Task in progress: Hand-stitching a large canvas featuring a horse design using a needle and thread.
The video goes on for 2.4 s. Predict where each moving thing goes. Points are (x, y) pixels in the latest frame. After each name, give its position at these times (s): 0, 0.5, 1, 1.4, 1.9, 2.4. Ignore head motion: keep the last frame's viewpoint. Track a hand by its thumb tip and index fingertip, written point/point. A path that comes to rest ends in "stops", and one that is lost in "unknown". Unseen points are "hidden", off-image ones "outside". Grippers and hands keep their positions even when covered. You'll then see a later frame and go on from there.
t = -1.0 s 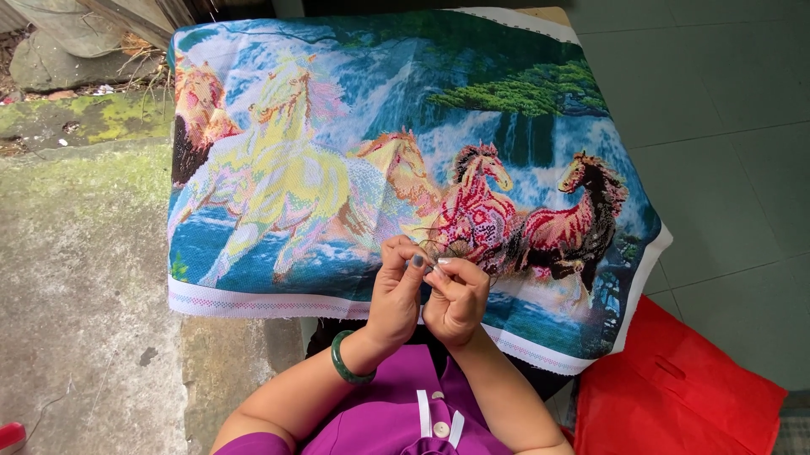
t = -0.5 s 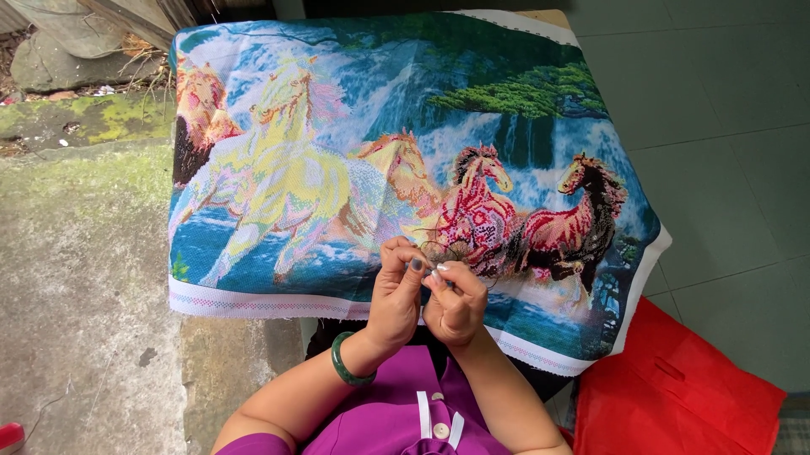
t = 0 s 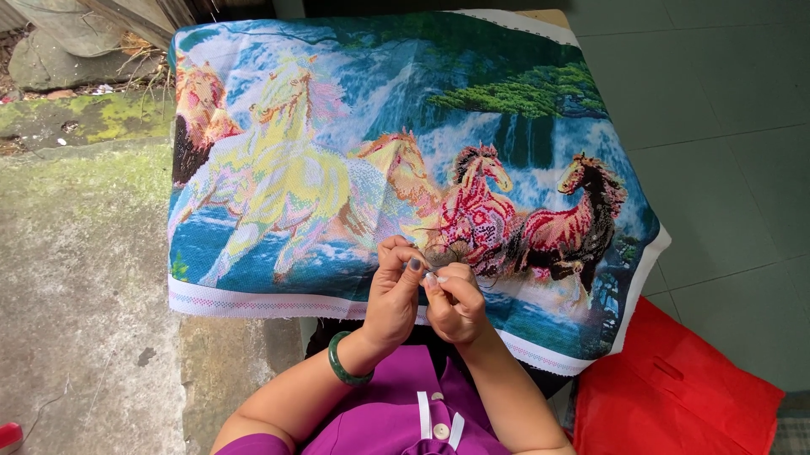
left hand: (415, 258)/(421, 269) (417, 259)/(420, 272) (423, 258)/(425, 272) (427, 261)/(428, 273) (422, 274)/(431, 276) (432, 281)/(433, 277)

